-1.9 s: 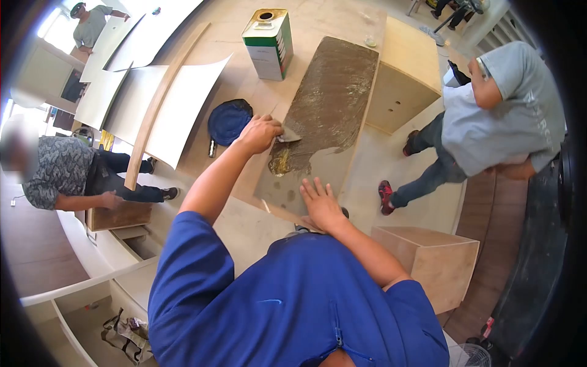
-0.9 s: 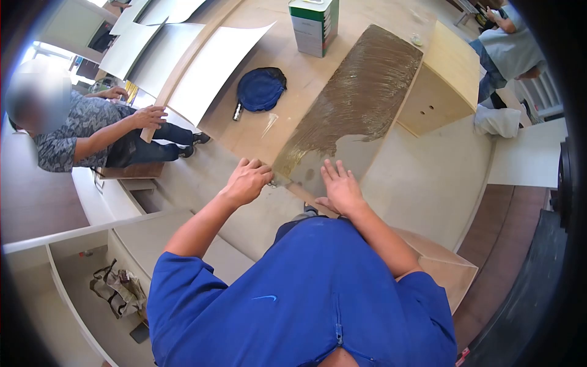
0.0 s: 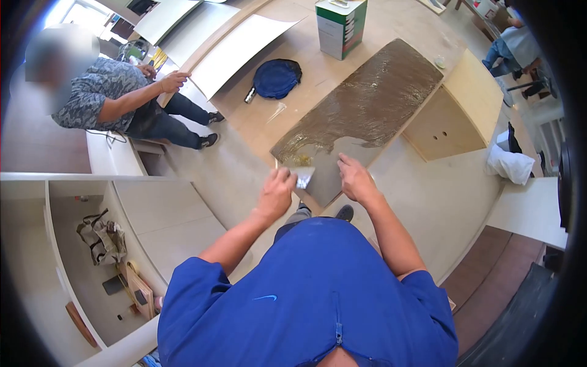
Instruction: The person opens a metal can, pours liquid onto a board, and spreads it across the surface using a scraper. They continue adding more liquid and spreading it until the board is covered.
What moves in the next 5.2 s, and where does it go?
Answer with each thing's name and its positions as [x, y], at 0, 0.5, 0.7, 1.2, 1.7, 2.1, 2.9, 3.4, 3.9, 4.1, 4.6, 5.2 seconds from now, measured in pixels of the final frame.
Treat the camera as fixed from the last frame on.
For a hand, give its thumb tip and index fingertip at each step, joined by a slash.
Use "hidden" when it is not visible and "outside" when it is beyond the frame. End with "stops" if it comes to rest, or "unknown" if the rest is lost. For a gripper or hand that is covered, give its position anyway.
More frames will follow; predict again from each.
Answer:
metal scraper: [302, 176] [281, 157] [293, 160] [298, 151] [317, 137] [294, 177] [306, 156] [346, 173] [296, 166] [327, 148] [320, 148] [282, 148]
left hand: [287, 186]/[294, 178] [273, 159]/[277, 156] [284, 170]/[285, 166] [303, 161]/[298, 163] [299, 141]/[310, 136] [278, 184]/[287, 180] [298, 171]/[300, 165] [348, 187]/[343, 176] [307, 173]/[305, 177] [327, 157]/[323, 159] [319, 155]/[315, 157] [288, 156]/[285, 158]
right hand: [344, 172]/[340, 161] [344, 174]/[342, 163] [344, 176]/[340, 161] [347, 180]/[342, 163] [348, 177]/[343, 164] [348, 177]/[343, 165] [349, 187]/[346, 170] [377, 180]/[367, 161] [370, 186]/[356, 166] stops

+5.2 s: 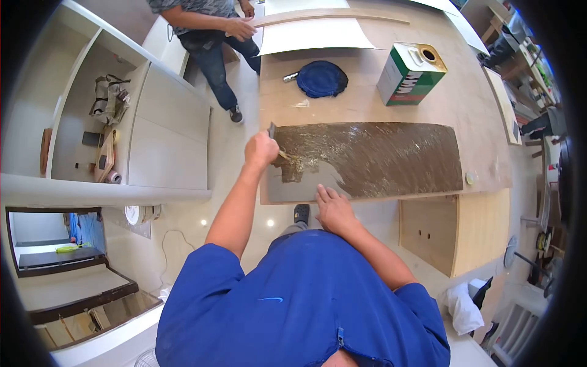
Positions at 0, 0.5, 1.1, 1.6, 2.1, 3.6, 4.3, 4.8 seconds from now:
metal scraper: [272, 132] [331, 157] [332, 171] [332, 166] [334, 162] [341, 180] [331, 157] [296, 136]
left hand: [270, 142]/[269, 142] [322, 166]/[321, 165] [320, 171]/[319, 170] [321, 176]/[321, 174] [323, 172]/[325, 169] [329, 191]/[332, 180] [331, 171]/[329, 159] [294, 143]/[292, 143]
right hand: [318, 216]/[319, 194] [318, 213]/[317, 200] [324, 222]/[323, 215] [395, 188]/[392, 180] [359, 119]/[359, 119] [331, 120]/[333, 118] [330, 118]/[334, 117] [326, 118]/[329, 118]

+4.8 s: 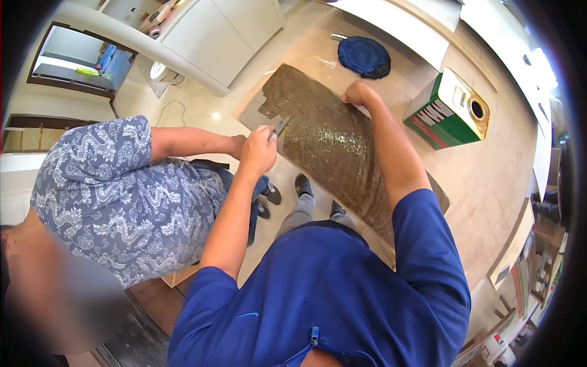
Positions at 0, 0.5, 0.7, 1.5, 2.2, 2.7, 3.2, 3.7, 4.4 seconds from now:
metal scraper: [280, 127] [288, 136] [288, 154] [296, 163] [335, 170] [392, 216] [397, 210] [386, 224] [269, 158]
left hand: [273, 135]/[274, 131] [280, 147]/[282, 135] [282, 169]/[285, 156] [286, 176]/[292, 165] [318, 165]/[331, 167] [384, 203]/[393, 209] [392, 200]/[397, 204] [383, 214]/[386, 218] [256, 158]/[266, 158]
right hand: [344, 99]/[349, 99] [346, 99]/[353, 100] [346, 101]/[353, 102] [346, 104]/[353, 102] [425, 141]/[422, 137] [376, 257]/[377, 251] [368, 266]/[369, 260] [412, 243]/[415, 237] [417, 240]/[417, 237]

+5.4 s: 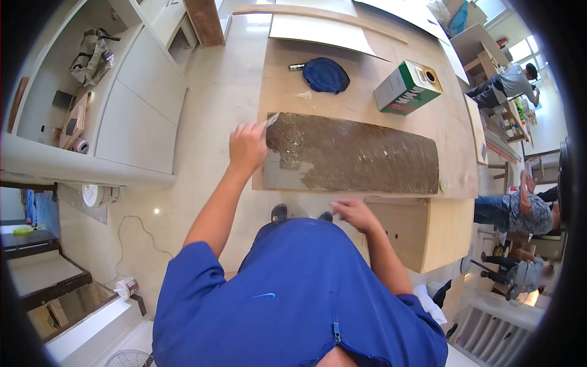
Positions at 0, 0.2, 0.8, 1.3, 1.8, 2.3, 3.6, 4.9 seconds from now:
metal scraper: [271, 120] [281, 122] [292, 165] [272, 159] [278, 156] [279, 158] [278, 163] [283, 179]
left hand: [261, 132]/[264, 127] [271, 134]/[273, 133] [279, 167]/[280, 165] [264, 159]/[268, 158] [271, 156]/[274, 155] [270, 158]/[273, 156] [269, 164]/[273, 160] [276, 186]/[276, 176]
right hand: [332, 205]/[330, 208] [295, 206]/[296, 200] [293, 204]/[296, 190] [301, 201]/[303, 190] [308, 199]/[311, 188] [308, 200]/[312, 188] [457, 164]/[448, 173] [400, 86]/[429, 100]

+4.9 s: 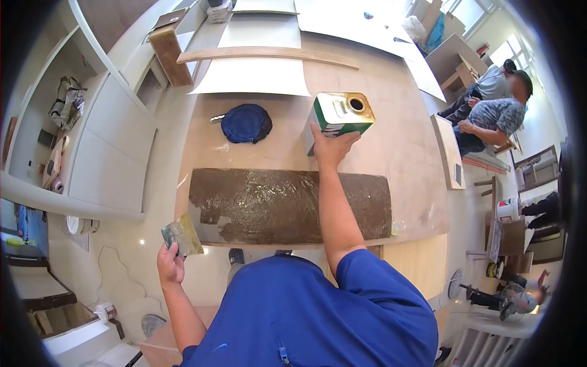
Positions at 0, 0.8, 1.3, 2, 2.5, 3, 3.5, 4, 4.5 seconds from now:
metal scraper: [182, 237] [162, 242] [178, 249] [174, 233] [170, 227] [168, 225] [165, 223] [165, 219] [175, 214]
green metal can: [338, 121] [362, 122] [351, 111] [247, 177] [235, 193] [229, 201] [222, 203] [220, 204] [221, 200]
left hand: [174, 243]/[177, 234] [161, 252]/[161, 245] [179, 258]/[176, 249] [172, 240]/[173, 231] [168, 234]/[170, 223] [166, 233]/[169, 223] [162, 233]/[162, 223] [161, 231]/[162, 220] [169, 227]/[171, 216]
right hand: [314, 126]/[359, 134] [357, 120]/[390, 127] [353, 121]/[383, 87] [256, 203]/[247, 141] [245, 217]/[221, 165] [241, 224]/[210, 175] [234, 226]/[201, 179] [232, 229]/[199, 180] [232, 228]/[207, 172]

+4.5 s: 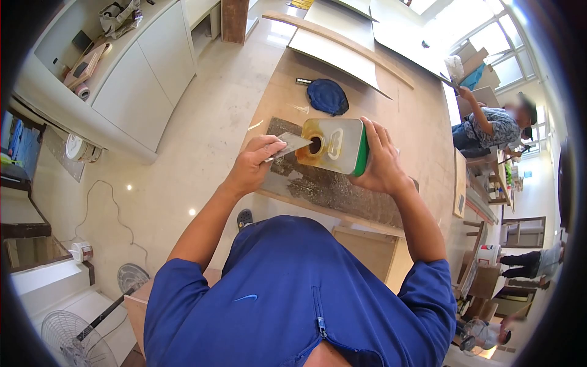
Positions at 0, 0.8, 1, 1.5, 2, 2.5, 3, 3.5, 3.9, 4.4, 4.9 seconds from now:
metal scraper: [287, 145] [283, 165] [284, 167] [290, 159] [292, 155] [279, 155] [288, 155] [279, 158] stops
green metal can: [337, 148] [377, 132] [400, 124] [406, 119] [406, 126] stops
left hand: [268, 158]/[284, 146] [264, 175]/[279, 167] [268, 176]/[281, 166] [278, 169]/[282, 163] [278, 162]/[285, 155] [272, 154]/[275, 152] [280, 154]/[284, 151] [276, 157]/[282, 156] [273, 164]/[279, 161] [274, 156]/[280, 154] [267, 160]/[271, 156]
right hand: [355, 172]/[364, 117] [389, 150]/[416, 112] [407, 132]/[430, 111] [411, 121]/[428, 121] [365, 186]/[361, 190] [301, 281]/[298, 279] [292, 281]/[288, 281] [290, 283]/[287, 282] [290, 288]/[288, 286] [308, 263]/[308, 260] [286, 210]/[287, 209]

